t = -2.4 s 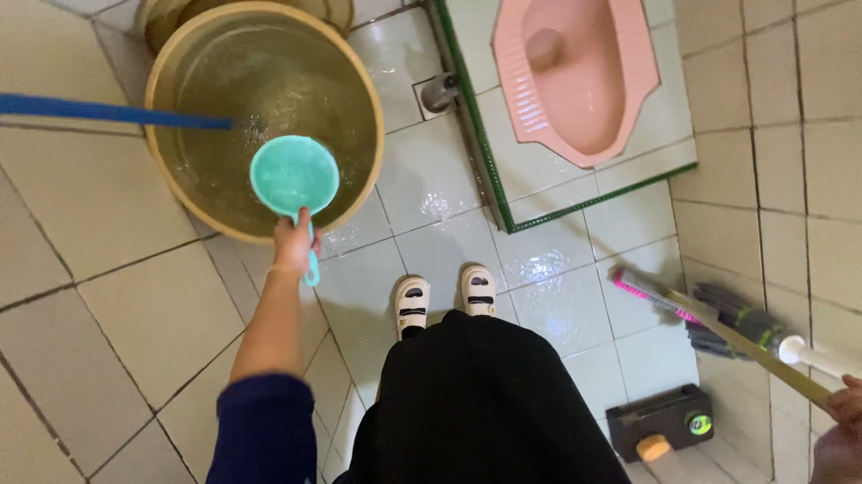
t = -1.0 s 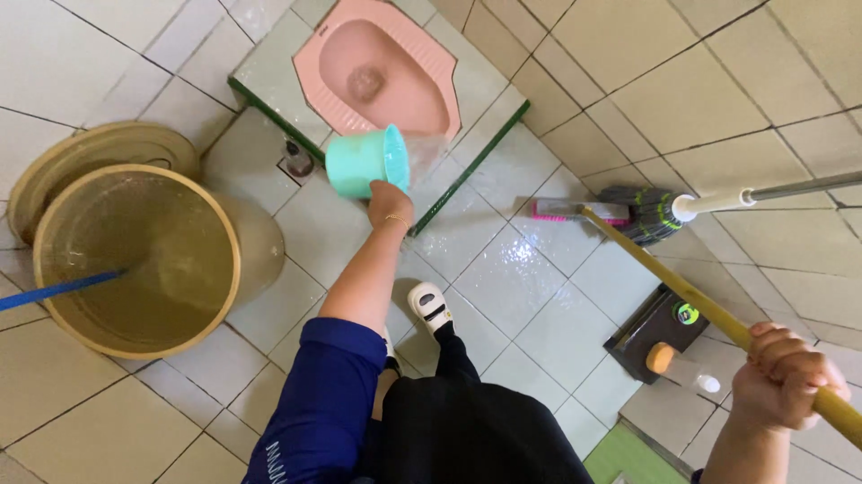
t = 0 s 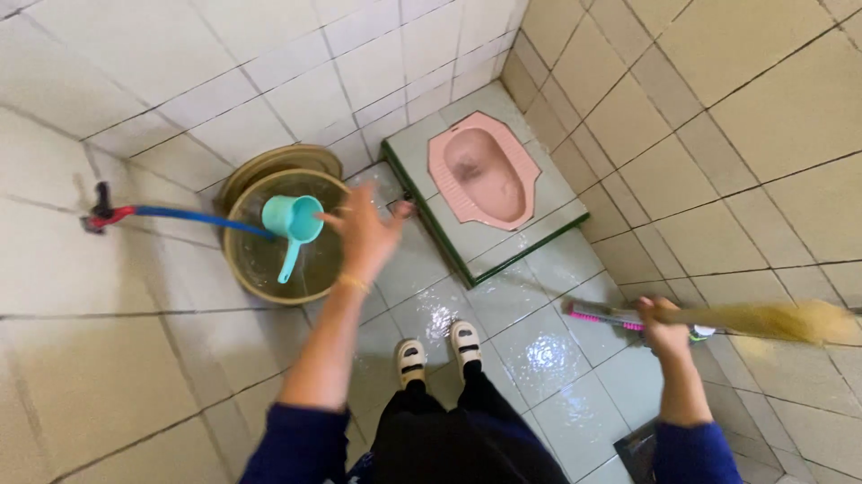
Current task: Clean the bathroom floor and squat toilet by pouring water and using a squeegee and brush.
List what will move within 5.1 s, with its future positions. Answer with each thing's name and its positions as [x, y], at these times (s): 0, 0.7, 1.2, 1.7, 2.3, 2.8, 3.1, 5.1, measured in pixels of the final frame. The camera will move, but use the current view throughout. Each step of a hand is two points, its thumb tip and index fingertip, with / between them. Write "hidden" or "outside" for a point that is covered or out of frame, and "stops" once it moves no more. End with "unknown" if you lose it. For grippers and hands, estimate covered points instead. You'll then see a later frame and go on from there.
floor brush with long yellow handle: [700, 319] [434, 354] [376, 366] [391, 358] [401, 373] [394, 351] [440, 295] [330, 354]
left hand: [406, 214]/[375, 184] outside outside outside outside [267, 442]/[284, 469] [318, 409]/[343, 429] outside
right hand: [637, 306]/[638, 316] [459, 306]/[477, 316] [380, 327]/[404, 330] [399, 311]/[420, 318] [413, 312]/[435, 322] [413, 298]/[433, 304] [462, 246]/[477, 252] [352, 303]/[372, 305]

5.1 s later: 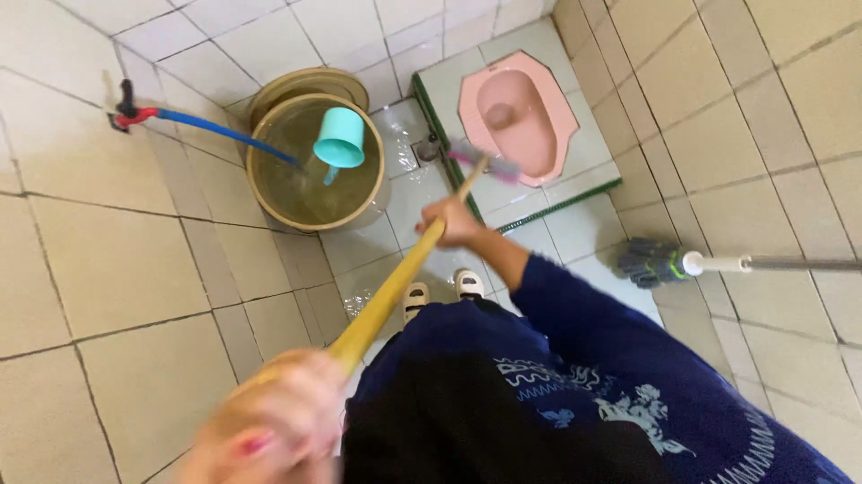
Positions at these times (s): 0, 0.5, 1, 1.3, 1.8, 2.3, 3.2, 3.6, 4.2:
floor brush with long yellow handle: [418, 255] [412, 246] [406, 266] [392, 288] [411, 261] [359, 273] [339, 316] [345, 317] [575, 98]
left hand: [301, 441]/[300, 444] [306, 391]/[324, 418] [274, 428]/[290, 445] [177, 468]/outside [287, 405]/[305, 424] [196, 450]/[227, 463] outside outside [400, 182]/[387, 162]
right hand: [416, 230]/[435, 234] [414, 221]/[433, 223] [405, 236]/[424, 240] [401, 257]/[420, 266] [416, 239]/[434, 242] [368, 250]/[381, 249] [369, 297]/[368, 298] [364, 304]/[368, 301] [545, 94]/[564, 109]

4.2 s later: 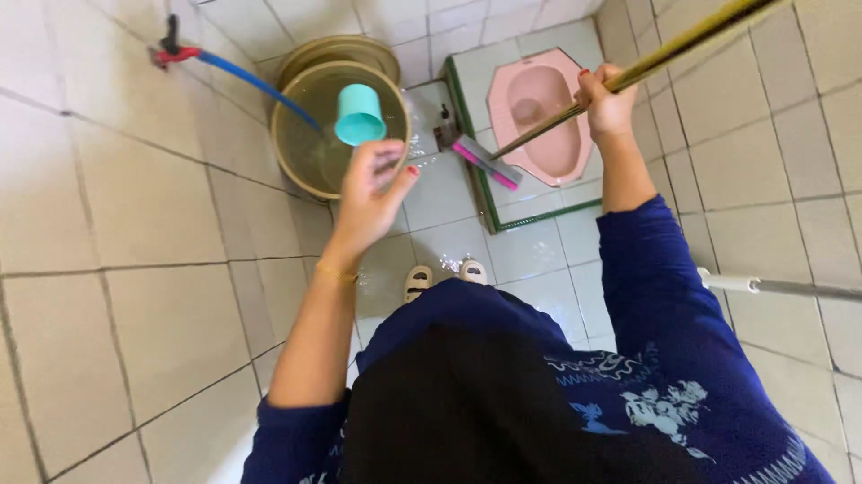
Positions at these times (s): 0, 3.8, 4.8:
floor brush with long yellow handle: [613, 83] [638, 161] [548, 221]
left hand: [415, 172]/[402, 149] [442, 215]/[437, 204] outside/[450, 380]
right hand: [580, 77]/[600, 95] [738, 158]/[729, 173] [491, 192]/[501, 210]

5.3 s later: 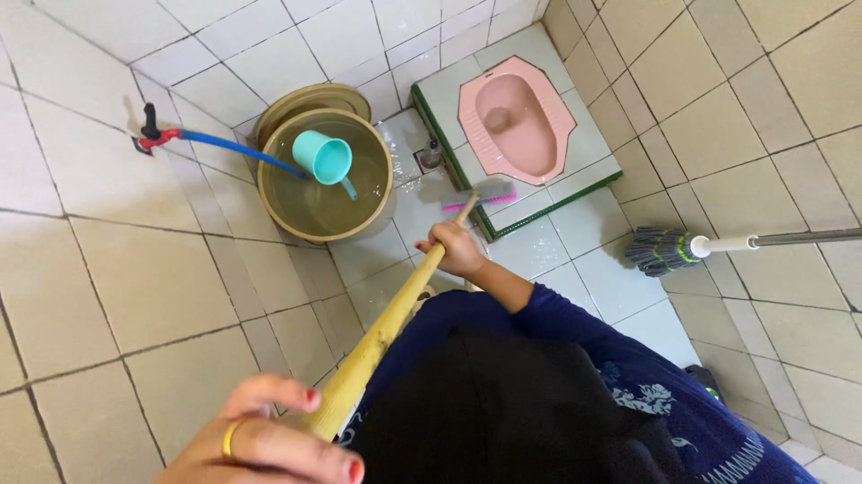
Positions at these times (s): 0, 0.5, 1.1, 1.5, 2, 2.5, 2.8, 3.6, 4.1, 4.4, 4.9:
floor brush with long yellow handle: [418, 280] [413, 281] [410, 267] [397, 229] [408, 220] [435, 248] [405, 288] [424, 268] [422, 290] [432, 274] [443, 251]
right hand: [417, 246]/[436, 244] [420, 262]/[431, 259] [423, 239]/[437, 250] [412, 200]/[419, 211] [420, 190]/[432, 193] [437, 212]/[452, 221] [410, 251]/[426, 264] [430, 235]/[442, 242] [428, 254]/[442, 262] [431, 241]/[446, 244] [439, 223]/[455, 224]

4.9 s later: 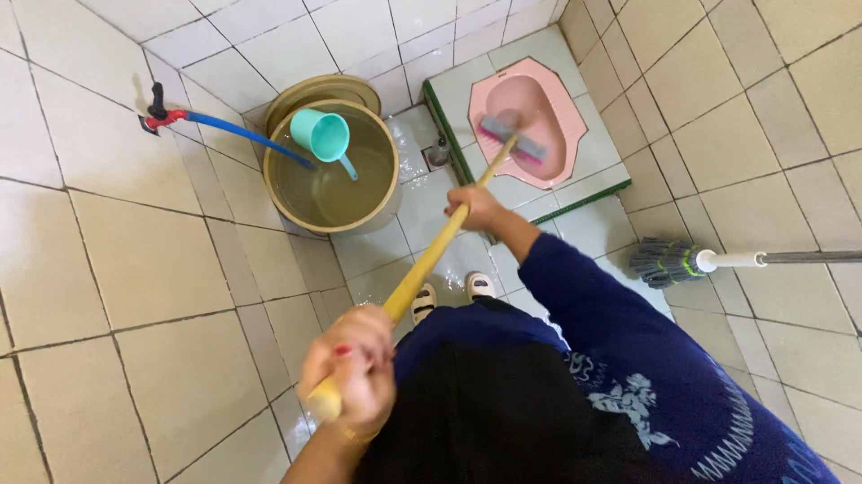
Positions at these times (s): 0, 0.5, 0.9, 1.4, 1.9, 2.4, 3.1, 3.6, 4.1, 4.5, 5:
floor brush with long yellow handle: [446, 234] [434, 242] [406, 278] [419, 293] [481, 246] [500, 148] [511, 152] [498, 165] [476, 181] [451, 187] [428, 206]
left hand: [338, 350]/[356, 373] [333, 368]/[351, 383] [280, 434]/[251, 455] [249, 468]/outside [354, 327]/[373, 359] [403, 138]/[411, 167] [431, 117]/[434, 154] [431, 84]/[433, 156] [370, 132]/[382, 199] [364, 223]/[389, 266] [302, 243]/[333, 280]
right hand: [443, 212]/[459, 213] [435, 222]/[446, 220] [411, 254]/[428, 257] [424, 269]/[442, 271] [484, 223]/[501, 227] [517, 145]/[530, 147] [526, 152]/[535, 163] [499, 175]/[515, 180] [483, 190]/[496, 195] [449, 189]/[462, 188] [437, 205]/[451, 207]

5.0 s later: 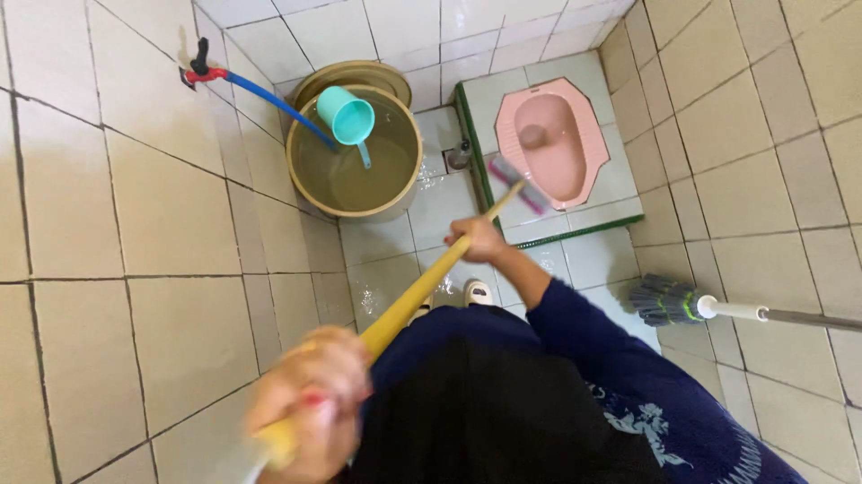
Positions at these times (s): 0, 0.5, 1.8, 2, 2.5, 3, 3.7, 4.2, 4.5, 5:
floor brush with long yellow handle: [440, 266] [423, 277] [463, 244] [450, 259] [481, 243] [485, 258] [532, 244] [536, 247] [509, 275] [529, 263]
left hand: [321, 391]/[346, 410] [253, 402]/[268, 424] [377, 353]/[402, 377] [329, 372]/[360, 402] [392, 331]/[401, 358] [341, 341]/[355, 363] [463, 310]/[464, 336] [473, 291]/[478, 323] [439, 371]/[440, 389] [473, 334]/[472, 366]
right hand: [444, 240]/[457, 244] [432, 254]/[446, 261] [462, 217]/[480, 218] [453, 233]/[470, 239] [479, 217]/[499, 219] [483, 239]/[504, 243] [523, 224]/[540, 229] [531, 226]/[547, 230] [500, 248]/[519, 255] [522, 243]/[540, 245]

